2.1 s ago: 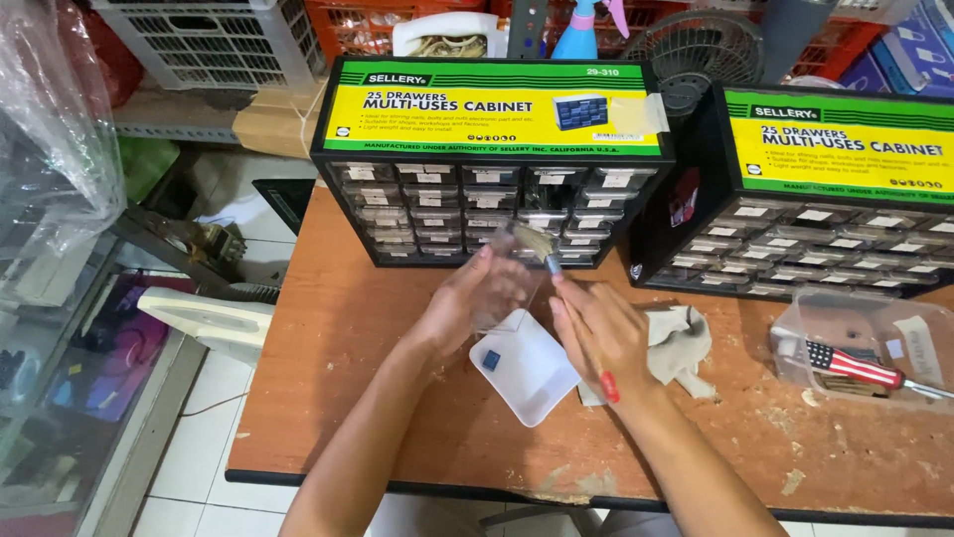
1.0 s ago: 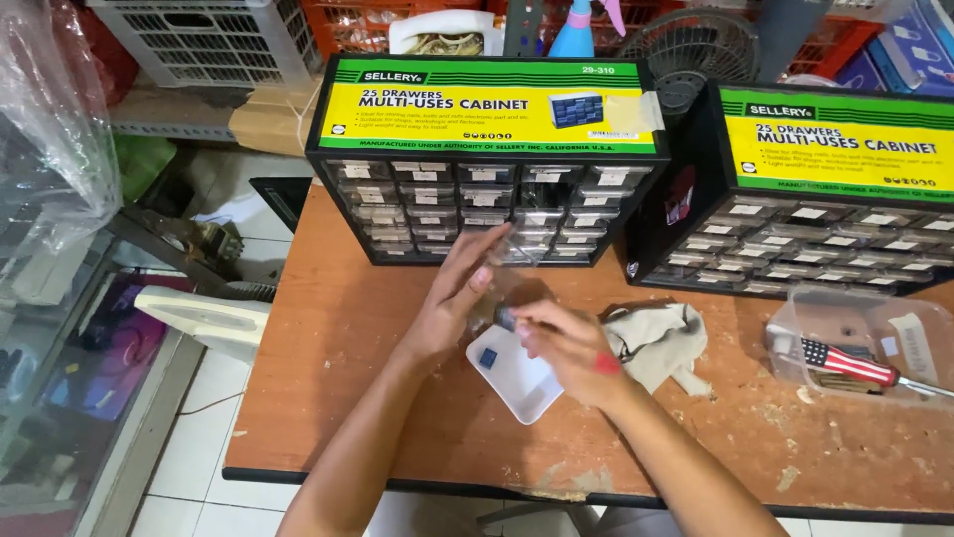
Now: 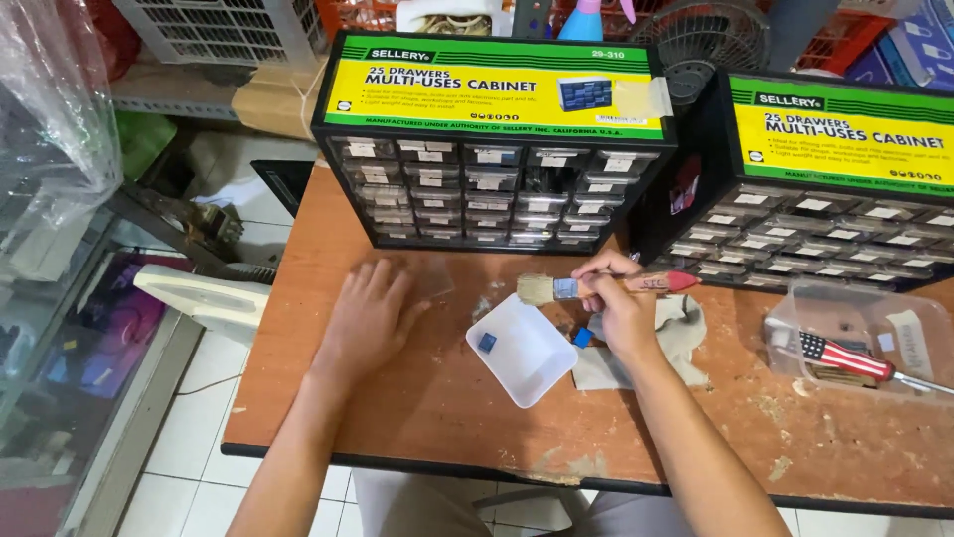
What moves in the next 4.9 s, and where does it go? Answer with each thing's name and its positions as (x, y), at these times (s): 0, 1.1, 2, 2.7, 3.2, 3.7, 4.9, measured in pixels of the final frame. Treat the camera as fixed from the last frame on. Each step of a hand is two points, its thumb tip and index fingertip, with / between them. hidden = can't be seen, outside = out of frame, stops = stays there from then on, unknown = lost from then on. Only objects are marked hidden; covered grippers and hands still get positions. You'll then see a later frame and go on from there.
clear plastic drawer: (422, 280) (436, 285) (444, 288) (494, 291) (534, 275) (537, 267) (537, 267)
wooden paintbrush with red tip: (605, 285) (646, 263) (636, 287) (557, 321) (571, 288) (647, 279) (615, 300)
small blue electronic component: (581, 337) (581, 337) hidden (479, 272) (521, 246) (520, 254) (521, 254)
white square plastic tray: (522, 349) (522, 349) (522, 349) (522, 349) (545, 334) stops
left hand: (427, 308)/(412, 283) (428, 267)/(420, 266) (578, 357)/(573, 351) (488, 284)/(471, 266) (529, 257)/(525, 237) (529, 272)/(519, 237) (514, 262)/(512, 239)
right hand: (583, 279)/(571, 276) (618, 248)/(612, 248) (609, 270)/(600, 267) (537, 330)/(533, 323) (556, 297)/(550, 274) (641, 263)/(615, 262) (574, 276)/(565, 257)

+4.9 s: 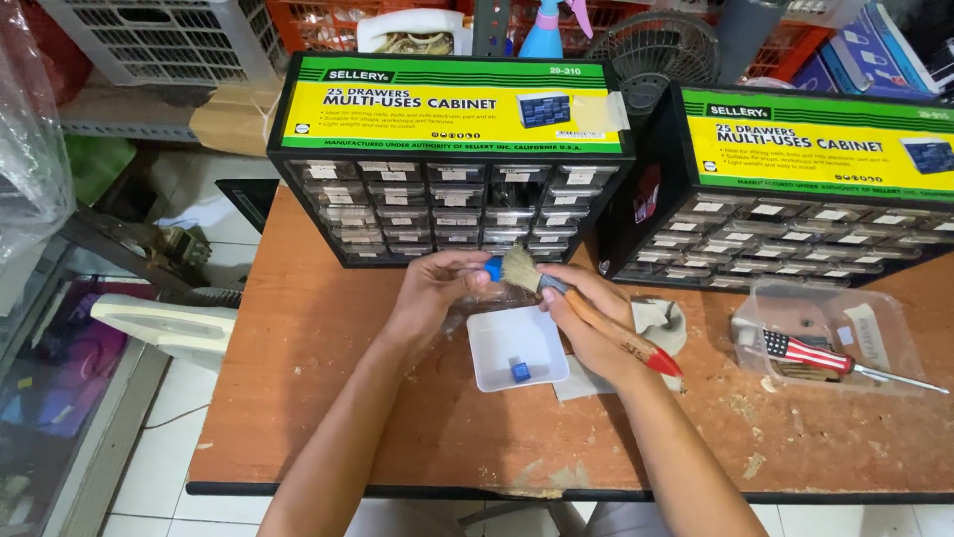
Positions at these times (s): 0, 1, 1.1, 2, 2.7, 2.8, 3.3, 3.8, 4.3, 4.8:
wooden paintbrush with red tip: (587, 310) (601, 299) (602, 297) (607, 297) (587, 311) (591, 307) (595, 305) (657, 227) (660, 223) (653, 219)
small blue electronic component: (493, 268) (499, 278) (501, 277) (501, 279) (487, 267) (491, 268) (490, 265) (514, 138) (537, 127) (513, 143)
left hand: (488, 276)/(485, 253) (505, 291)/(494, 271) (507, 289)/(496, 274) (504, 289)/(493, 276) (487, 268)/(492, 248) (490, 270)/(496, 249) (490, 272)/(490, 250) (507, 147)/(512, 123) (527, 140)/(538, 107) (514, 155)/(517, 124)
right hand: (546, 288)/(536, 271) (565, 274)/(552, 249) (569, 271)/(555, 245) (574, 271)/(571, 241) (538, 297)/(528, 279) (548, 288)/(540, 265) (550, 286)/(540, 268) (596, 185)/(580, 165) (592, 181)/(578, 162) (596, 176)/(576, 158)

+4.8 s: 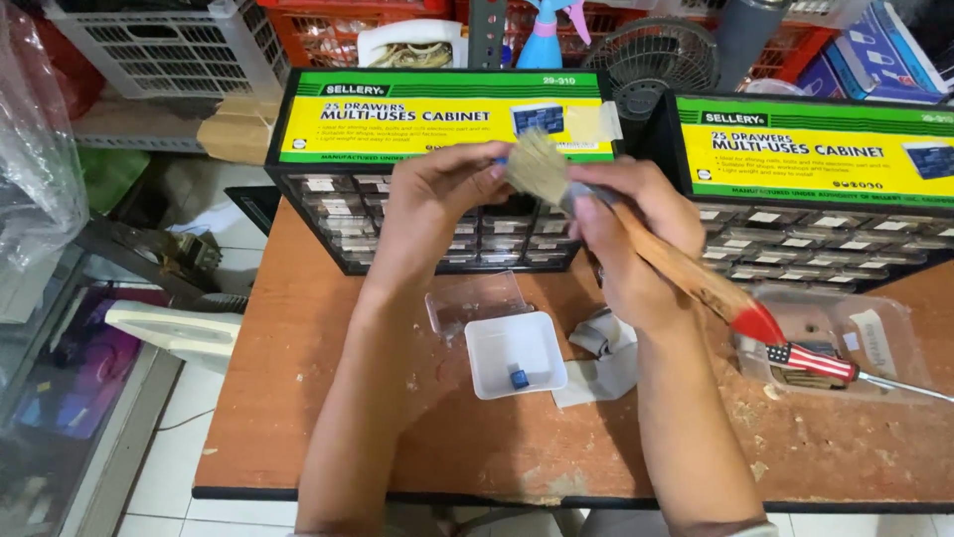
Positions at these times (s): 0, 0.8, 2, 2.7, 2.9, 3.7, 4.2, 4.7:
wooden paintbrush with red tip: (641, 236) (641, 243) (659, 231) (654, 209) (640, 222) (657, 225) (643, 235) (645, 239)
small blue electronic component: (502, 160) (510, 151) (509, 170) (512, 145) (502, 148) (516, 151) stops
left hand: (505, 170)/(508, 140) (506, 161)/(516, 132) (507, 168)/(519, 137) (506, 163)/(520, 129) (506, 167)/(523, 128) (508, 170)/(520, 132) (511, 170)/(526, 135) (507, 180)/(525, 139)
right hand: (583, 193)/(564, 175) (572, 205)/(548, 184) (588, 192)/(570, 172) (594, 178)/(605, 145) (573, 191)/(565, 177) (608, 175)/(598, 156) (564, 205)/(549, 192) (566, 204)/(549, 186)

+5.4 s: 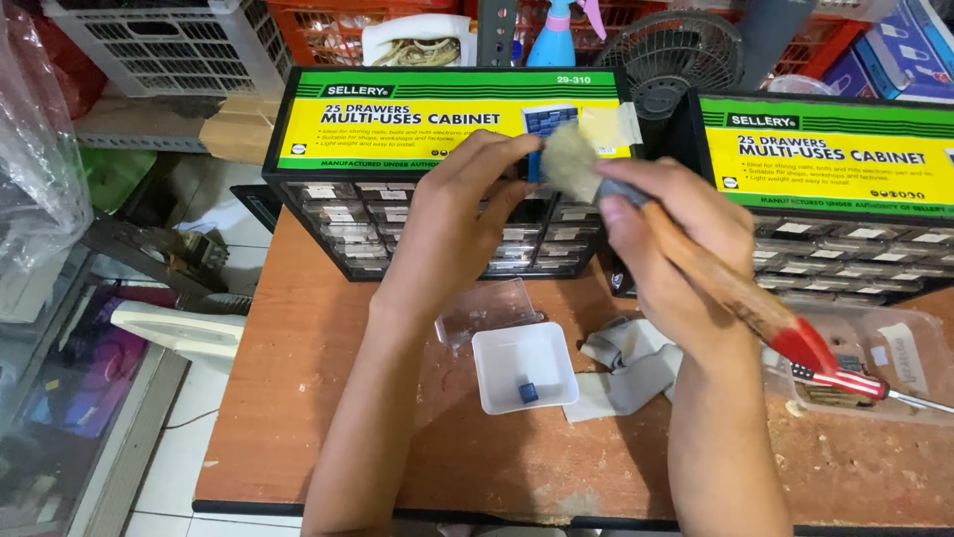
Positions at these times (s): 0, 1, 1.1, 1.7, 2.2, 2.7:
wooden paintbrush with red tip: (683, 248) (707, 245) (710, 236) (710, 240) (705, 244) (695, 247)
left hand: (524, 186)/(537, 142) (530, 200)/(549, 157) (538, 199)/(549, 152) (544, 206)/(552, 147) (536, 205)/(543, 155) (538, 204)/(539, 159)
right hand: (607, 198)/(599, 171) (605, 218)/(584, 207) (630, 193)/(615, 170) (630, 203)/(613, 181) (619, 208)/(606, 184) (612, 200)/(603, 180)

